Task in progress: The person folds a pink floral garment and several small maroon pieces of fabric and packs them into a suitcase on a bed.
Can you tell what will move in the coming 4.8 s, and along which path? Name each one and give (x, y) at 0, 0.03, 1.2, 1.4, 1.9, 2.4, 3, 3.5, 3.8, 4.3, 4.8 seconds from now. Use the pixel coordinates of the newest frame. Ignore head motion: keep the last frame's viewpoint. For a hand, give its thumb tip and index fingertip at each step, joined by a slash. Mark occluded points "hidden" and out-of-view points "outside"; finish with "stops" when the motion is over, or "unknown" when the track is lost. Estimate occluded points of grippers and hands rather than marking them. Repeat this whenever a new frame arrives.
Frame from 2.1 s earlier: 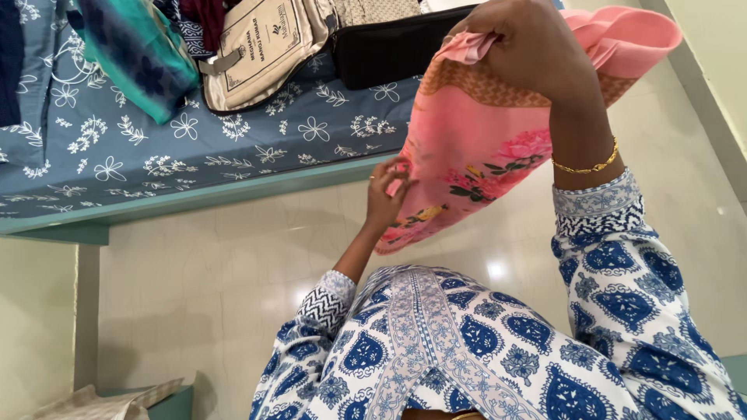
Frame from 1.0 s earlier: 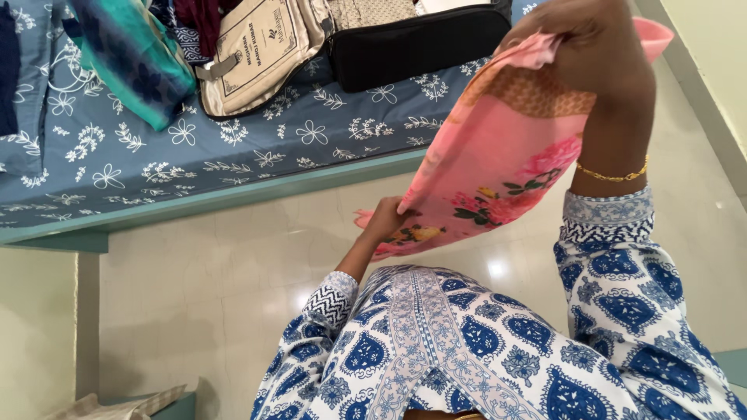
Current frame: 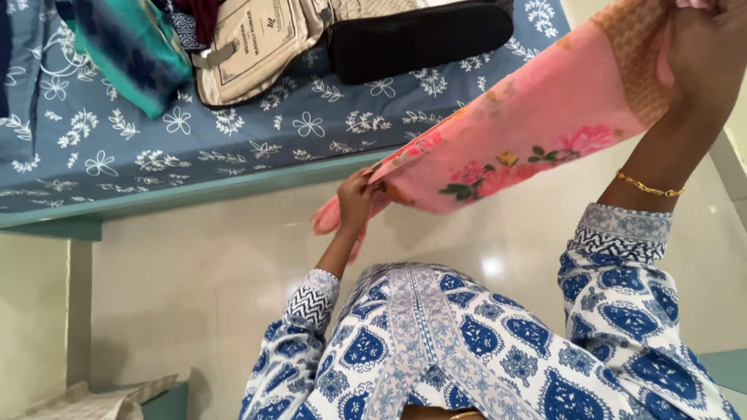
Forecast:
pink floral garment: (508, 138) (502, 141) (537, 133) (520, 147) (496, 155) (416, 173) (397, 98) (394, 79) (393, 84) stops
left hand: (372, 183)/(374, 174) (370, 183)/(371, 174) (325, 192)/(331, 183) (303, 186)/(307, 182) (267, 180)/(268, 174) (178, 171)/(190, 170) (129, 95)/(133, 102) (144, 54)/(145, 58) (162, 54)/(160, 53) (196, 77)/(179, 58) (297, 62)/(282, 36)
right hand: (675, 26)/(677, 30) (675, 27)/(678, 28) (697, 59)/(694, 60) (695, 63)/(691, 65) (685, 77)/(680, 80) (651, 71)/(646, 86) outside outside outside outside (367, 33)/(362, 4)

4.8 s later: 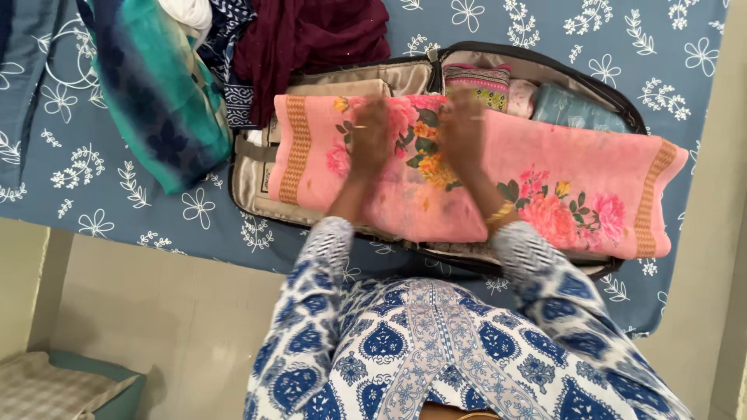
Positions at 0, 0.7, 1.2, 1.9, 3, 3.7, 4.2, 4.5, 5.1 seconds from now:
pink floral garment: (467, 175) (479, 185) (488, 161) (533, 189) (543, 164) (523, 149) (521, 133) (515, 107) (509, 103)
left hand: (384, 125)/(380, 101) (362, 139)/(346, 113) (387, 172)/(378, 149) (365, 183)/(352, 163) (385, 203)/(385, 180) (350, 187)/(363, 176) (332, 112)/(332, 110) (334, 100)/(335, 102) (339, 106)/(335, 101)
right hand: (454, 120)/(459, 97) (463, 141)/(479, 112) (397, 179)/(397, 151) (427, 190)/(446, 156) (525, 207)/(519, 197) (543, 204)/(541, 197) (570, 96)/(567, 93) (552, 64)/(548, 61) (554, 65)/(556, 66)

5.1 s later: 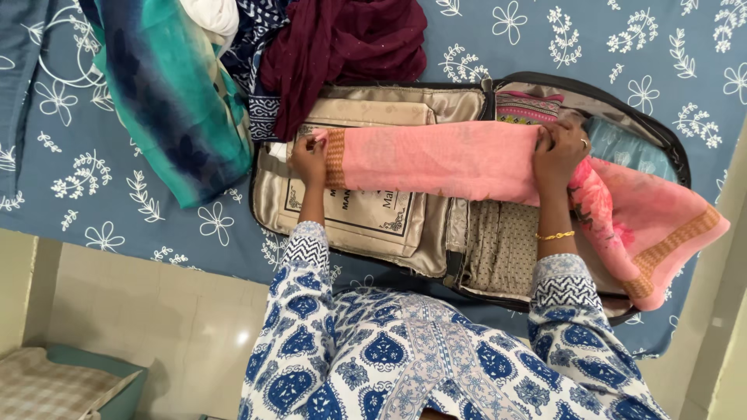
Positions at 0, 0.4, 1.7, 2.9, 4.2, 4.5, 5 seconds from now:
pink floral garment: (496, 161) (503, 170) (506, 176) (516, 176) (454, 178) (452, 180) (462, 187)
left hand: (320, 143)/(315, 137) (315, 135)/(310, 133) (355, 156)/(346, 128) (324, 150)/(322, 149) (391, 182)/(396, 149) (390, 178)/(403, 144) (420, 200)/(421, 156)
right hand: (545, 129)/(548, 130) (456, 160)/(463, 132) (452, 164)/(455, 138) (453, 165)/(456, 138) (522, 225)/(543, 208) (583, 241)/(576, 232) (668, 220)/(659, 222)

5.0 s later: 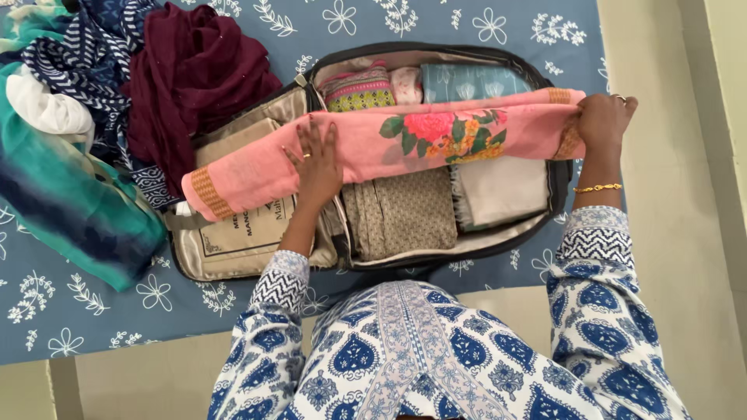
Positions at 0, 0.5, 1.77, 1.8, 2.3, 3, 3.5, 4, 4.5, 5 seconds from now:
pink floral garment: (389, 142) (380, 144) (389, 151) (389, 152) (394, 134) (363, 137) (362, 146) (332, 159) (335, 168) (356, 165)
left hand: (351, 166)/(334, 122) (353, 123)/(348, 117) (402, 145)/(398, 118) (401, 145)/(398, 119) (415, 134)/(406, 107) (453, 135)/(444, 108) (427, 138)/(409, 114) (456, 136)/(432, 110) (502, 189)/(485, 146) (354, 176)/(351, 168)
right hand: (587, 107)/(581, 113) (583, 94)/(576, 91) (425, 144)/(434, 112) (431, 143)/(444, 110) (465, 134)/(486, 99) (453, 150)/(451, 116) (511, 122)/(524, 86) (499, 150)/(504, 152) (512, 145)/(517, 136) (546, 141)/(550, 137)

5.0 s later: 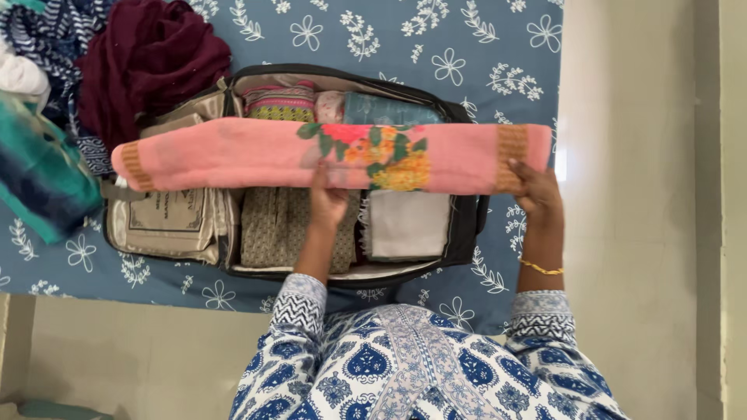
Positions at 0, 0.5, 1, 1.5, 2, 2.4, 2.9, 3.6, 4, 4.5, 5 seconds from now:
pink floral garment: (333, 156) (345, 154) (352, 149) (339, 147) (347, 160) (343, 152) (330, 142) (328, 147) (319, 152) (314, 146) (322, 150)
left hand: (329, 167)/(329, 160) (321, 168)/(331, 175) (454, 172)/(458, 142) (451, 163)/(449, 132) (508, 156)/(500, 128) (515, 150)/(504, 126) (431, 122)/(474, 110) (452, 152)/(454, 131) (458, 159)/(461, 124) (450, 140)/(447, 111) (450, 142)/(446, 136)
right hand: (513, 164)/(517, 160) (532, 169)/(509, 178) (467, 168)/(482, 142) (534, 179)/(530, 181) (562, 174)/(528, 151) (572, 138)/(538, 108) (459, 154)/(463, 122) (442, 166)/(453, 133) (436, 171)/(445, 141) (470, 174)/(471, 161) (489, 142)/(491, 137)

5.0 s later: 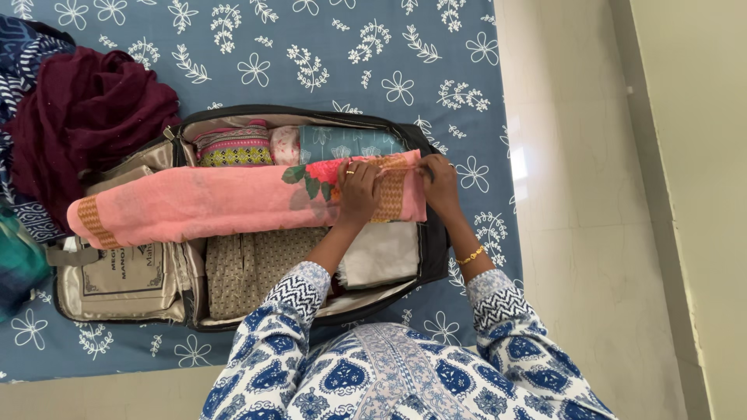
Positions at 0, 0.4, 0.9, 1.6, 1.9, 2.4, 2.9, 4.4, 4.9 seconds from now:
pink floral garment: (251, 198) (250, 199) (259, 202) (295, 201) (295, 204) (286, 203) (288, 188) (256, 199) (271, 187)
left hand: (383, 174)/(378, 169) (379, 185)/(381, 160) (386, 184)/(354, 167) (449, 190)/(446, 166) (444, 187)/(423, 163) (419, 176)/(415, 158) (369, 177)/(387, 172) (384, 176)/(383, 150) (388, 182)/(368, 156)
right hand: (420, 169)/(422, 164) (409, 178)/(426, 169) (416, 184)/(427, 180) (460, 180)/(463, 182) (461, 184)/(468, 188) (423, 177)/(429, 183) (382, 185)/(391, 172) (383, 215)/(387, 196) (397, 182)/(402, 182)

